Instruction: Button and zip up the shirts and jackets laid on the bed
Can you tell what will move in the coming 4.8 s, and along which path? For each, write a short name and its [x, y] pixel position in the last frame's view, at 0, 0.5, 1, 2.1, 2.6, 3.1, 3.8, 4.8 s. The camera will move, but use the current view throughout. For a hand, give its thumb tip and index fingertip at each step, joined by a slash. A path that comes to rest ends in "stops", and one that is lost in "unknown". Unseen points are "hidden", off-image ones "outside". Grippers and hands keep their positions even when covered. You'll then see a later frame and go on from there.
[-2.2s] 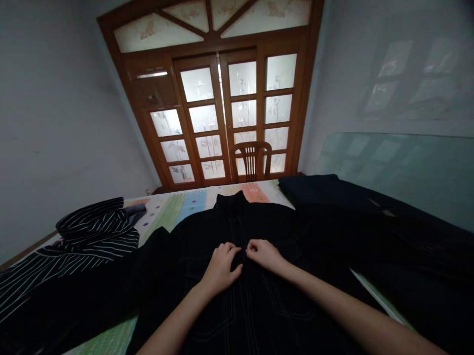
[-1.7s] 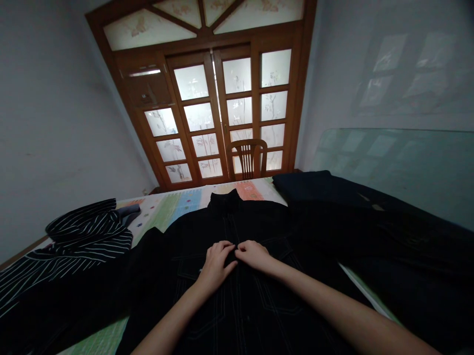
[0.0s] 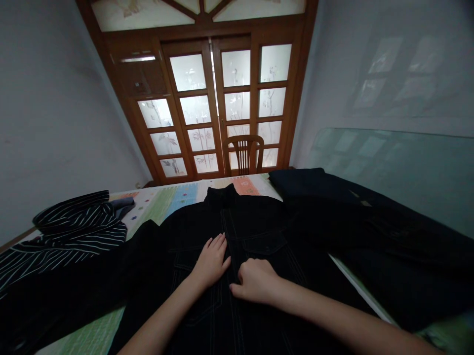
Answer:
black denim jacket with white stitching: [231, 274] [234, 290] [238, 295] [239, 292] [238, 295] [240, 295] [238, 283] [241, 303]
left hand: [229, 257]/[230, 239] [227, 311]/[229, 277] [237, 343]/[238, 295] [238, 332]/[251, 289] [243, 328]/[252, 288] [237, 332]/[250, 298] [239, 322]/[253, 290] outside
right hand: [231, 284]/[243, 289] [243, 318]/[248, 325] [252, 316]/[264, 323] [253, 311]/[255, 310] unknown

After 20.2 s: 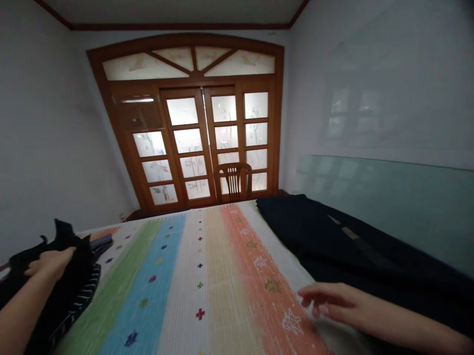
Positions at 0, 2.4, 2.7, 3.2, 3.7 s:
navy zip-up jacket: [355, 251] outside [293, 338] [235, 297] [207, 320]
right hand: [317, 305]/[298, 296] outside [376, 296]/[337, 269] [282, 218]/[271, 210] [242, 291]/[231, 268]

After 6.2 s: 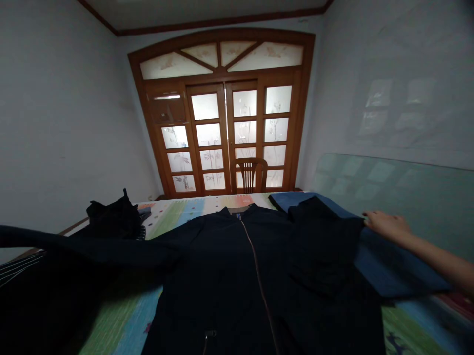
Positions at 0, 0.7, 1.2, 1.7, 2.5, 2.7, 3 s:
navy zip-up jacket: [256, 276] [252, 273] [252, 273] [251, 261] stops
right hand: [360, 212]/[361, 219] outside [289, 285]/[276, 281] [243, 221]/[244, 221] [242, 218]/[243, 218] stops

